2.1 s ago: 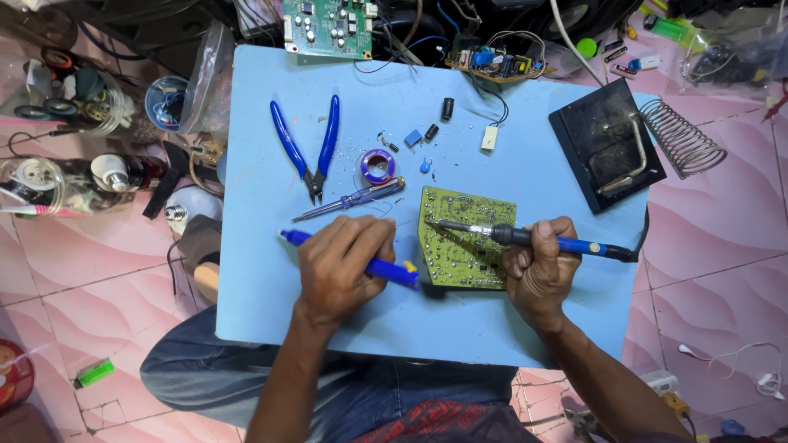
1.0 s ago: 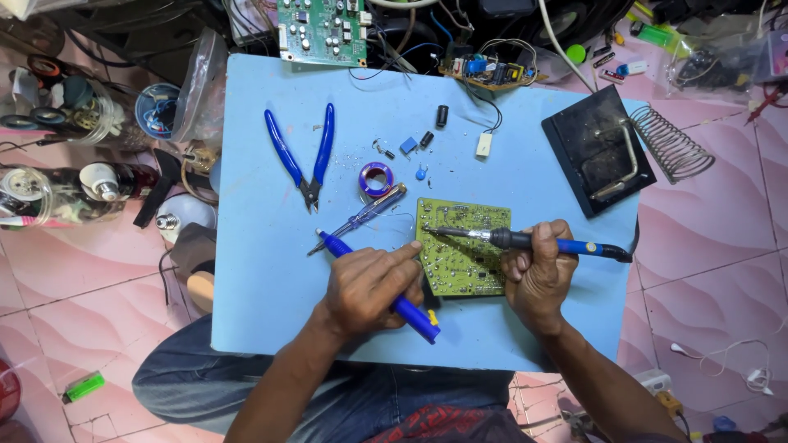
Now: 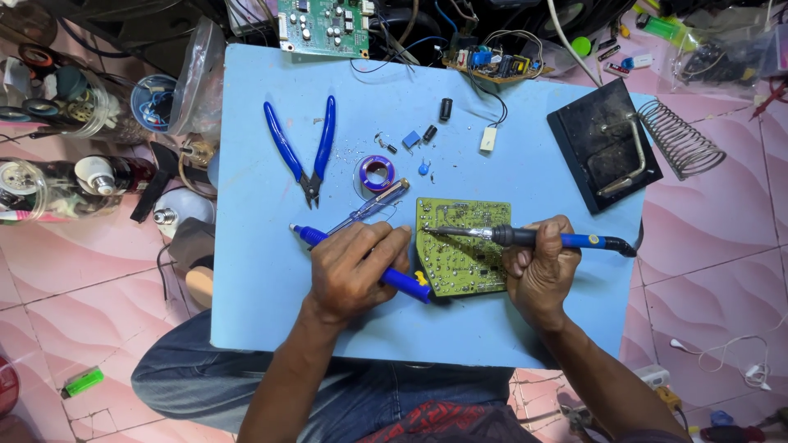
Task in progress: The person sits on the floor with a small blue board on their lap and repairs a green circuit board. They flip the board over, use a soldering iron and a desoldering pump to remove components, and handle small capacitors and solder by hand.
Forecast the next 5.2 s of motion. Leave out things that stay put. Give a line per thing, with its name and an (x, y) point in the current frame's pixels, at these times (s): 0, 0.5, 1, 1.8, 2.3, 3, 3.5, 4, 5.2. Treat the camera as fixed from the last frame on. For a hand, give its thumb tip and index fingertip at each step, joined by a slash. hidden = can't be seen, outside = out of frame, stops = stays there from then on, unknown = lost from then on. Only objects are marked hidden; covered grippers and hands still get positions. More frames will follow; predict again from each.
right hand: (556, 222)/(531, 235) (558, 222)/(531, 234) (557, 223)/(530, 233) (556, 222)/(528, 232) (553, 224)/(528, 232) (552, 222)/(533, 232) (537, 227)/(530, 234) (534, 231)/(530, 232) (534, 234)/(531, 232)

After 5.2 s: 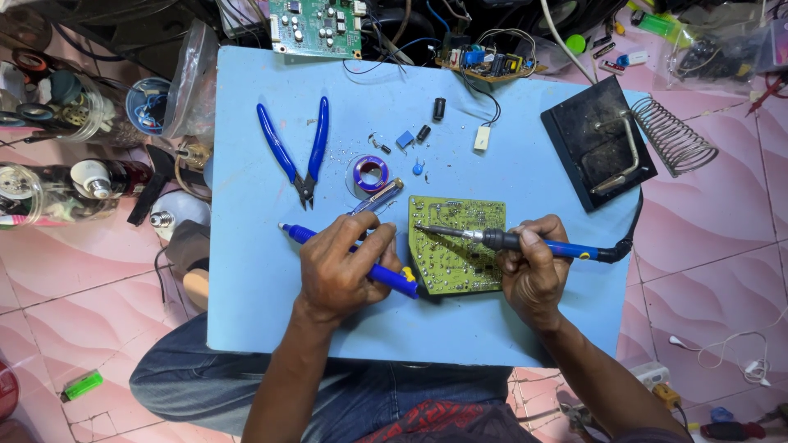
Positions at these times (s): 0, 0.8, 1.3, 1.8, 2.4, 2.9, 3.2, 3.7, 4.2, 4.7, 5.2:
blue and yellow desoldering pump: (351, 261) (349, 260) (344, 259) (336, 261) (326, 265) (250, 306) (245, 259) (254, 241) (274, 209) (290, 210) (268, 238)
thin solder wire strand: (395, 234) (394, 237) (389, 245) (386, 244) (384, 254) stops
left hand: (388, 234)/(394, 230) (385, 235)/(390, 232) (389, 245)/(388, 232) (378, 245)/(380, 223) (366, 245)/(366, 223) (244, 269)/(278, 272) (281, 237)/(255, 238) (282, 235)/(249, 226) (296, 206)/(279, 192) (307, 212)/(300, 193) (177, 255)/(292, 243)

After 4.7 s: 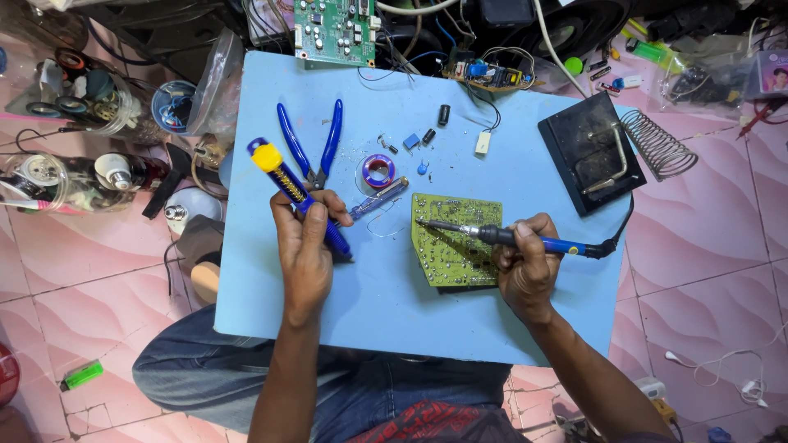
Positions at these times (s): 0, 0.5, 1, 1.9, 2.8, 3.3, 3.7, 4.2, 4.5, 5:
blue and yellow desoldering pump: (302, 201) (282, 222) (259, 222) (334, 219) (332, 283) (360, 297) (384, 299) (375, 295) (303, 260) (390, 230)
left hand: (317, 202)/(312, 186) (201, 231)/(303, 229) (277, 220)/(280, 199) (369, 225)/(355, 208) (367, 275)/(343, 252) (404, 288)/(374, 270) (433, 288)/(400, 272) (421, 276)/(395, 269) (336, 241)/(315, 231) (395, 238)/(394, 231)

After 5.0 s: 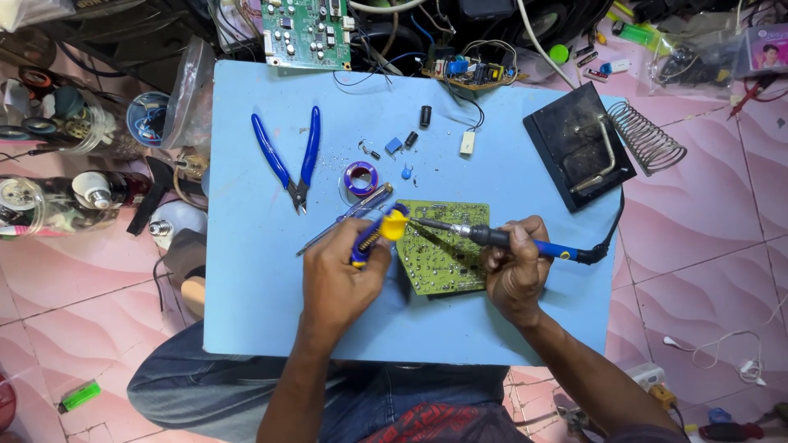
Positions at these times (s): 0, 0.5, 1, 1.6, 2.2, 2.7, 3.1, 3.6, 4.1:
blue soldering iron: (505, 239) (513, 235) (516, 241) (503, 231) (508, 223) (518, 230) (522, 234) (525, 229) (527, 229)
blue and yellow desoldering pump: (376, 234) (382, 235) (380, 233) (378, 225) (389, 231) (392, 235) stops
left hand: (382, 241)/(380, 234) (396, 248)/(396, 254) (395, 248)/(395, 255) (395, 244)/(395, 252) (414, 258)/(398, 242) (418, 262)/(403, 253) (423, 269)/(411, 262) stops
right hand: (518, 226)/(510, 230) (531, 223)/(516, 226) (537, 231)/(523, 232) (521, 218)/(506, 223) (523, 218)/(513, 210) (525, 224)/(519, 220) (542, 224)/(526, 225) (546, 218)/(526, 221) (545, 217)/(523, 221)

